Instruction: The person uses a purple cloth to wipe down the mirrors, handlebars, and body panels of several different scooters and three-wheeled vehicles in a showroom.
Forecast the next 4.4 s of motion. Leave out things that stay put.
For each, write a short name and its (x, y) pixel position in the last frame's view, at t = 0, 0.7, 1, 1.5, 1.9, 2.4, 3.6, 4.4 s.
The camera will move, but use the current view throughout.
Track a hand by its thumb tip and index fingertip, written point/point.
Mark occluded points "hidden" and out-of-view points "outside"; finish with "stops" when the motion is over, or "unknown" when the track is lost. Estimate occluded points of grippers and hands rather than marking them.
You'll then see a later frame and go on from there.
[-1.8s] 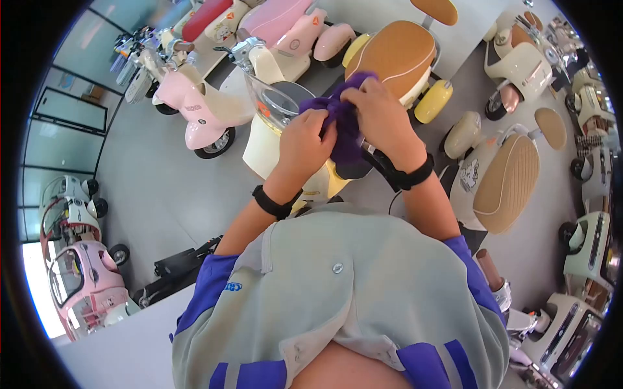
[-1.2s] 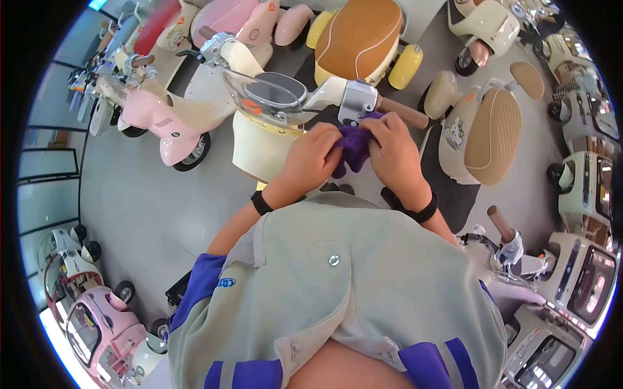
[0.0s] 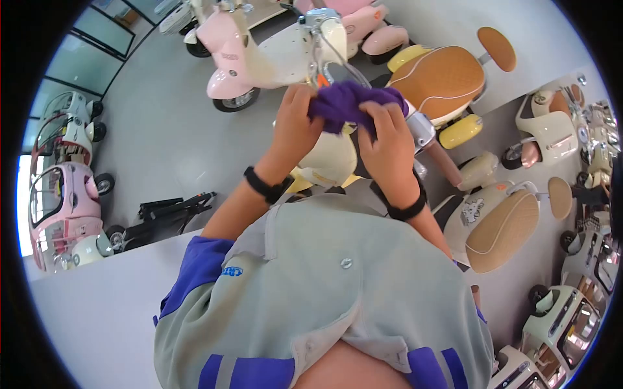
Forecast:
purple cloth: (349, 105) (319, 54) (298, 121) (302, 111) (307, 100) (281, 106) (340, 172) (292, 76)
left hand: (320, 113)/(320, 97) (308, 65)/(315, 49) (283, 129)/(290, 117) (289, 134)/(295, 120) (307, 110)/(309, 89) (276, 125)/(289, 112) (315, 173)/(324, 174) (283, 79)/(293, 72)
right hand: (362, 125)/(366, 106) (311, 76)/(318, 62) (308, 143)/(313, 129) (305, 138)/(302, 125) (299, 131)/(307, 111) (268, 114)/(270, 111) (312, 171)/(317, 173) (283, 87)/(288, 82)

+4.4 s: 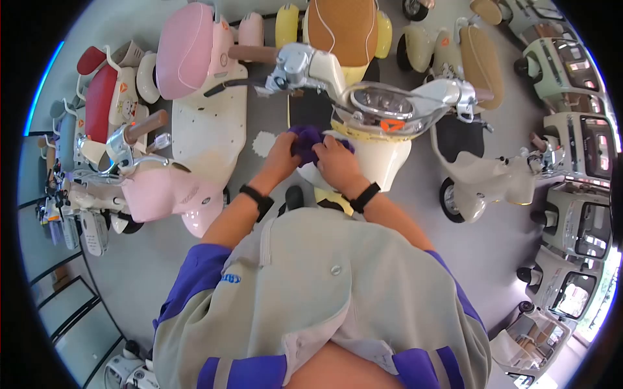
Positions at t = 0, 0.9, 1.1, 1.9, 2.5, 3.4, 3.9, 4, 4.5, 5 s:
purple cloth: (309, 143) (370, 94) (320, 64) (406, 48) (434, 51) (379, 164) (204, 198) (145, 206) (150, 159) (132, 131)
left hand: (298, 153)/(299, 139) (351, 117)/(351, 91) (310, 57)/(313, 46) (379, 45)/(383, 35) (421, 53)/(417, 36) (368, 184)/(369, 178) (193, 212)/(185, 201) (145, 219)/(134, 213) (163, 180)/(145, 152) (140, 153)/(131, 136)
right hand: (321, 159)/(318, 152) (411, 121)/(408, 108) (344, 48)/(336, 37) (425, 35)/(416, 29) (466, 44)/(450, 38) (384, 184)/(383, 163) (224, 199)/(205, 186) (162, 202)/(138, 199) (161, 165)/(144, 155) (138, 126)/(122, 122)

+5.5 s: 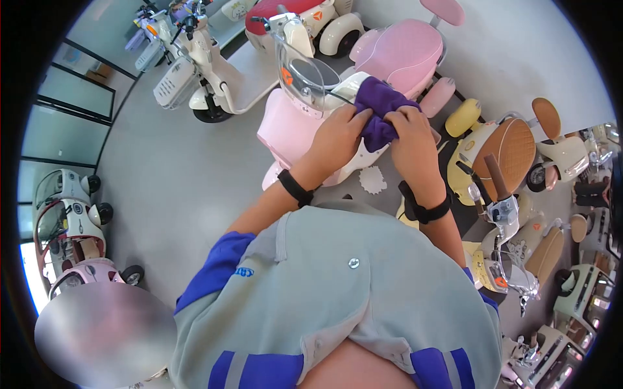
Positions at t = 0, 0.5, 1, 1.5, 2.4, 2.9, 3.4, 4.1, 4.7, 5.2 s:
purple cloth: (382, 110) (303, 93) (285, 69) (302, 126) (287, 113) (326, 145) (297, 143) (276, 107) (288, 118) (327, 155)
left hand: (359, 130)/(371, 110) (286, 112)/(285, 91) (274, 82)/(275, 66) (285, 133)/(291, 126) (275, 120)/(279, 102) (309, 163)/(318, 145) (281, 162)/(288, 147) (262, 120)/(268, 113) (272, 128)/(282, 117) (313, 150)/(318, 149)
right hand: (398, 134)/(389, 116) (299, 118)/(297, 107) (270, 86)/(268, 72) (298, 147)/(300, 133) (272, 131)/(284, 112) (326, 167)/(329, 151) (294, 166)/(298, 152) (255, 114)/(259, 110) (288, 133)/(299, 119) (330, 154)/(336, 152)

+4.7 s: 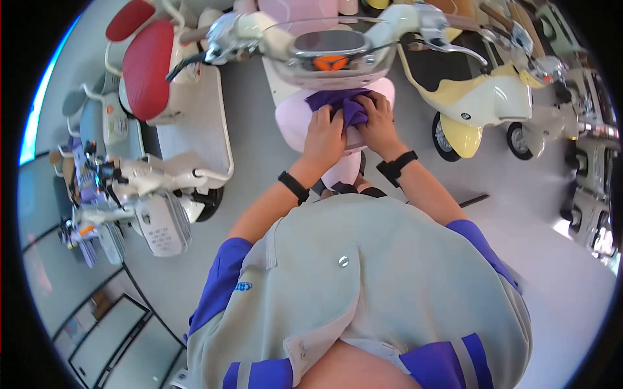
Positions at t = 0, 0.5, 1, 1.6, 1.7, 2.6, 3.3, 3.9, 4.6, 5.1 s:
purple cloth: (345, 106) (401, 102) (406, 59) (208, 40) (184, 43) (176, 62) (380, 105) (373, 101) (313, 113) (313, 118)
left hand: (343, 130)/(342, 110) (401, 107)/(404, 102) (393, 86)/(400, 67) (223, 79)/(222, 67) (187, 66)/(184, 56) (162, 99)/(157, 81) (351, 125)/(360, 113) (364, 134)/(370, 119) (306, 144)/(305, 127) (303, 143)/(305, 133)
right hand: (358, 118)/(357, 97) (391, 100)/(391, 94) (406, 65)/(408, 42) (207, 45)/(190, 39) (189, 42)/(172, 37) (161, 86)/(163, 83) (405, 114)/(401, 103) (382, 114)/(389, 100) (324, 126)/(319, 111) (318, 130)/(318, 115)

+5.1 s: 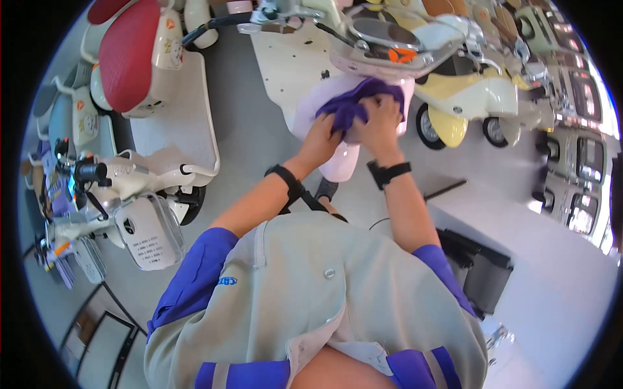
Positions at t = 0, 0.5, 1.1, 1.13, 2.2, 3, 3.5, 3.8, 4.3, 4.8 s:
purple cloth: (352, 105) (396, 122) (360, 143) (367, 143) (110, 205) (87, 256) (91, 191) (85, 204) (85, 208) (97, 186)
left hand: (338, 131)/(341, 120) (402, 157)/(407, 145) (348, 158)/(354, 151) (349, 157)/(355, 151) (116, 239)/(110, 229) (90, 275)/(88, 269) (91, 201)/(87, 195) (83, 214)/(83, 208) (89, 219)/(87, 214) (93, 208)/(90, 201)
right hand: (359, 118)/(361, 102) (408, 135)/(397, 128) (366, 140)/(362, 134) (373, 139)/(370, 132) (115, 190)/(107, 173) (96, 246)/(85, 244) (104, 205)/(98, 193) (93, 215)/(85, 202) (90, 214)/(91, 205) (110, 186)/(107, 179)

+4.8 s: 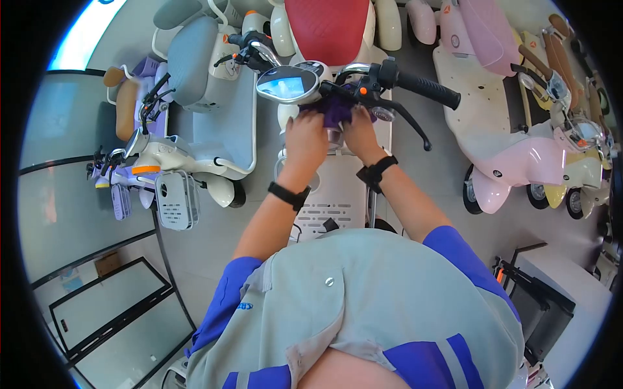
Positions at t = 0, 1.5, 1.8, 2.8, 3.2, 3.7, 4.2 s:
purple cloth: (336, 109) (283, 112) (294, 146) (350, 195) (310, 225) (355, 203) (302, 203)
left hand: (324, 128)/(322, 118) (274, 120)/(277, 108) (288, 156)/(289, 153) (336, 220)/(340, 215) (294, 240)/(298, 235) (342, 225)/(347, 220) (287, 220)/(294, 215)
right hand: (347, 120)/(346, 111) (267, 137)/(272, 127) (299, 169)/(301, 166) (351, 212)/(350, 201) (313, 245)/(306, 235) (366, 221)/(367, 206) (311, 206)/(312, 195)

